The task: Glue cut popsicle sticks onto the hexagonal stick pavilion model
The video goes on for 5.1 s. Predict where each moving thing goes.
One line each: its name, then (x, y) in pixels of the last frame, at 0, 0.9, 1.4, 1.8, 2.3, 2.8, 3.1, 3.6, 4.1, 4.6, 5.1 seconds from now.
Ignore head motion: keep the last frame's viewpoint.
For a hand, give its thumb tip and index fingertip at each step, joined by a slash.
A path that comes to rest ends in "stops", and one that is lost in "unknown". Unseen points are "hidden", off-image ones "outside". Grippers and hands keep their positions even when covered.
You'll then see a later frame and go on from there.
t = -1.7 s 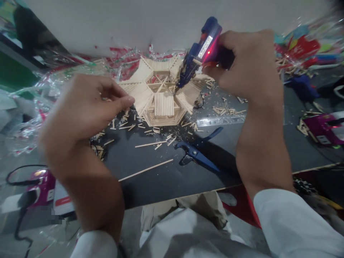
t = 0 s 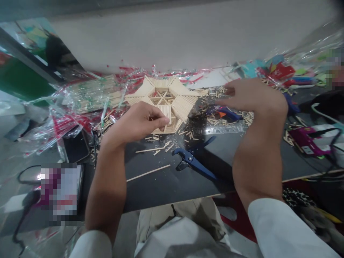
left hand: (169, 122)/(162, 131) (163, 115)/(158, 126) (160, 113)/(159, 118) (162, 115)/(161, 118) (163, 115)/(163, 116) (164, 116)/(165, 116) (164, 116)/(165, 112) (163, 118)/(166, 106) (164, 117)/(166, 109) (164, 118)/(167, 109) (163, 118)/(168, 106)
right hand: (214, 103)/(220, 97) (167, 122)/(162, 114) (173, 123)/(168, 113) (174, 126)/(170, 116) (175, 124)/(173, 116) (176, 125)/(176, 119) (178, 127)/(174, 114) (176, 124)/(172, 117) (176, 126)/(173, 115) (176, 127)/(174, 114) (173, 125)/(178, 118)

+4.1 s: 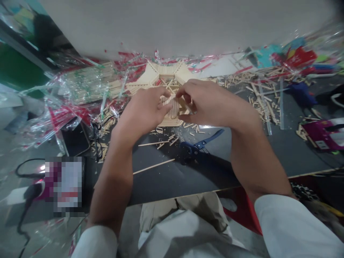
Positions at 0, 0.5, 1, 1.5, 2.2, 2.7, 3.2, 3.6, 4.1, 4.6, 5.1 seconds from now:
left hand: (170, 107)/(171, 98) (169, 108)/(172, 98) (169, 109)/(174, 95) (169, 109)/(173, 96) (169, 109)/(173, 94) (177, 118)/(175, 96) (176, 115)/(173, 97) stops
right hand: (182, 117)/(179, 105) (182, 118)/(181, 104) (179, 116)/(185, 108) (180, 114)/(189, 114) (184, 118)/(186, 107) (187, 100)/(186, 100) (184, 100)/(178, 94) (184, 96)/(177, 95) (182, 97)/(177, 97) (184, 95)/(177, 96) (183, 99)/(178, 99)

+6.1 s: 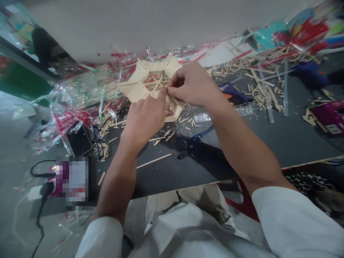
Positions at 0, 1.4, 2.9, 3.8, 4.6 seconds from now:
thin wooden stick: hidden hidden (148, 130) (172, 124) (170, 106)
left hand: (166, 111)/(163, 85) (166, 112)/(165, 88) (162, 116)/(166, 114) (173, 124)/(178, 134) (172, 108)/(180, 121)
right hand: (170, 91)/(168, 94) (169, 91)/(168, 93) (171, 79)/(172, 84) (167, 111)/(169, 111) (174, 89)/(172, 93)

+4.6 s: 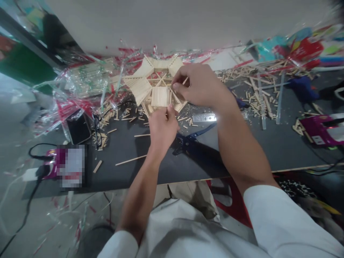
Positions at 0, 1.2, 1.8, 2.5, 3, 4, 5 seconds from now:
thin wooden stick: (170, 102) (170, 103) (171, 102) (168, 113) (176, 107) (171, 110) (171, 111)
left hand: (172, 104)/(179, 117) (171, 110)/(175, 114) (172, 111)/(176, 121) (171, 112)/(175, 117) (179, 113)/(182, 117) (173, 114)/(174, 115) (173, 110)/(175, 111)
right hand: (176, 87)/(174, 90) (174, 92)/(173, 92) (178, 91)/(174, 92) (172, 89)/(173, 91) (169, 90)/(173, 91) (173, 91)/(171, 91) (166, 92)/(171, 91)

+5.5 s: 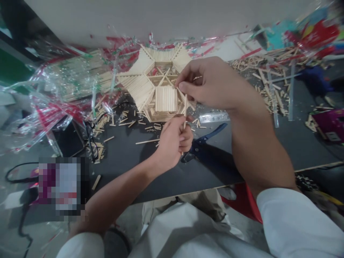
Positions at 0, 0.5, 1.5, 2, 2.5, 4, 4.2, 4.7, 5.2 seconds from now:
thin wooden stick: (184, 119) (205, 131) (181, 118) (178, 114) (179, 114) (179, 114) (179, 113) (178, 115) (172, 130)
left hand: (186, 118)/(191, 122) (202, 139)/(195, 148) (184, 122)/(183, 124) (181, 116)/(179, 118) (180, 114)/(182, 119) (179, 113)/(181, 117) (178, 113)/(182, 115) (177, 118)/(182, 117) (174, 133)/(173, 134)
right hand: (179, 89)/(180, 90) (176, 90)/(179, 88) (184, 81)/(182, 86) (183, 81)/(181, 86) (181, 83)/(179, 87) (177, 82)/(177, 86) (180, 84)/(179, 86) (204, 75)/(204, 79) (207, 166)/(200, 138)

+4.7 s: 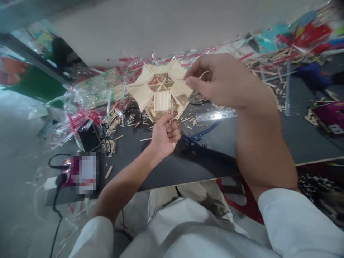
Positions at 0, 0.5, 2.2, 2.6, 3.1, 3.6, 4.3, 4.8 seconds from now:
blue-handled cutting pliers: (193, 143) (197, 144) (178, 138) (178, 137) (179, 144) (178, 147) (179, 148) (181, 150)
thin wooden stick: (173, 113) (168, 126) (160, 130) (160, 131) hidden hidden hidden hidden
left hand: (172, 116)/(175, 114) (171, 129)/(170, 129) (168, 130)/(160, 120) (167, 133)/(159, 121) (167, 144)/(163, 127) (167, 153)/(169, 137) (166, 153)/(169, 137) (164, 151)/(166, 139)
right hand: (187, 81)/(187, 84) (204, 159)/(197, 134) (181, 144)/(189, 148) (182, 143)/(190, 148) (180, 145)/(193, 160) (179, 150)/(194, 160) (177, 151)/(193, 159) (180, 155)/(195, 155)

